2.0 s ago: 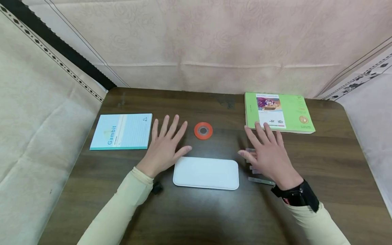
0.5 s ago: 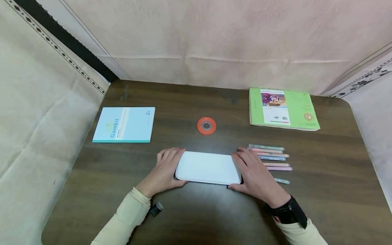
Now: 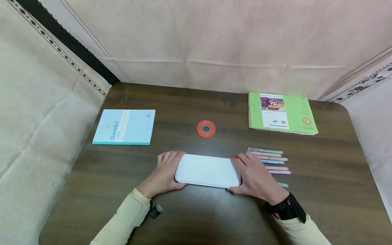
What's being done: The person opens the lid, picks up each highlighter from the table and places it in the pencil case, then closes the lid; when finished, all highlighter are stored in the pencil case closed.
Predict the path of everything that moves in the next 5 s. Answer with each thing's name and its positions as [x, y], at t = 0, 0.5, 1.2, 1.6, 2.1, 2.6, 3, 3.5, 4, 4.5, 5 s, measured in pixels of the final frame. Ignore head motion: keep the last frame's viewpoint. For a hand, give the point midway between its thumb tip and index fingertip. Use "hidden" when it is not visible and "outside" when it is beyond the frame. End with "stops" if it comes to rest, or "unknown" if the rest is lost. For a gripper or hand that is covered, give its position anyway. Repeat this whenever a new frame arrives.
white hinged pencil case: [208, 171] [209, 173] [210, 166] [210, 162] stops
green highlighter: [266, 150] [266, 150] [266, 150] [266, 150] [266, 150] [265, 151] [265, 150] [270, 144] [255, 149] [225, 162] [215, 161]
right hand: [227, 175] [230, 176] [241, 149] [240, 139] [267, 140] [282, 151] [282, 152] [289, 147] [272, 152] [239, 163] [230, 163]

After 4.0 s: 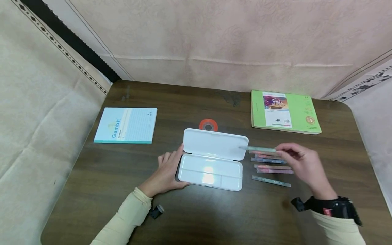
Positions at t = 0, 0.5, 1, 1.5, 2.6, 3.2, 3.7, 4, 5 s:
green highlighter: [258, 149] [227, 161] [218, 160] [216, 171] stops
peach highlighter: [265, 153] [265, 153] [265, 153] [265, 153] [266, 153] [266, 153] [266, 152] [270, 148] [223, 163]
right hand: [276, 151] [242, 163] [232, 162] [240, 156] [284, 151] [282, 154] [283, 154] [287, 151] [239, 166]

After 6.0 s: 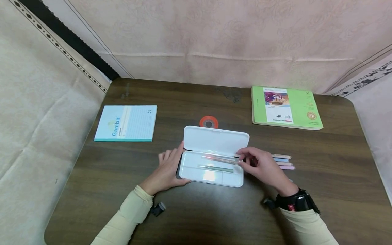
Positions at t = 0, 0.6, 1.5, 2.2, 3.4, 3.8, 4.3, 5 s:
peach highlighter: [277, 156] [277, 156] [272, 155] [271, 154] [240, 156] [223, 160] [220, 163] [219, 164]
right hand: [237, 159] [272, 148] [288, 156] [287, 156] [257, 158] [238, 165] [235, 164] [252, 155]

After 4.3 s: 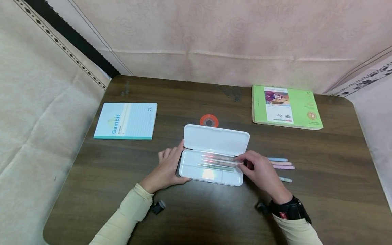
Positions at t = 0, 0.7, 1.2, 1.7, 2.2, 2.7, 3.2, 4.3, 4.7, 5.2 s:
blue highlighter: [276, 159] [276, 159] [276, 159] [269, 158] [268, 157] [269, 154] [271, 151] [224, 158] [219, 159] [220, 159]
right hand: [235, 164] [252, 154] [282, 151] [284, 157] [283, 157] [284, 157] [287, 155] [238, 161] stops

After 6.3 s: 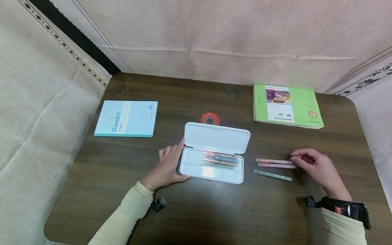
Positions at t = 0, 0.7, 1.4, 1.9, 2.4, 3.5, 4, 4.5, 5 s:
peach highlighter: [274, 161] [273, 160] [274, 157] [268, 152] [233, 156] [220, 156] stops
right hand: [291, 157] [287, 161] [290, 160] [285, 156] [249, 160] [235, 157] [257, 155] [290, 160] [289, 166]

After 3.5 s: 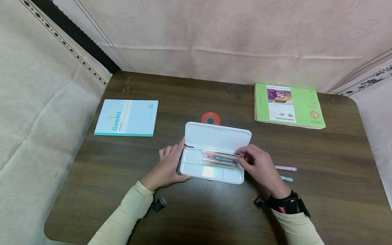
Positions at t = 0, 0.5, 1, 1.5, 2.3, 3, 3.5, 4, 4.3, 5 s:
pink highlighter: [284, 168] [284, 168] [284, 168] [278, 168] [277, 166] [248, 164] [218, 170] [208, 167] [207, 168] [206, 174]
right hand: [235, 157] [258, 155] [291, 161] [290, 166] [289, 169] [262, 167] [229, 172] [218, 171] [217, 170] [231, 167]

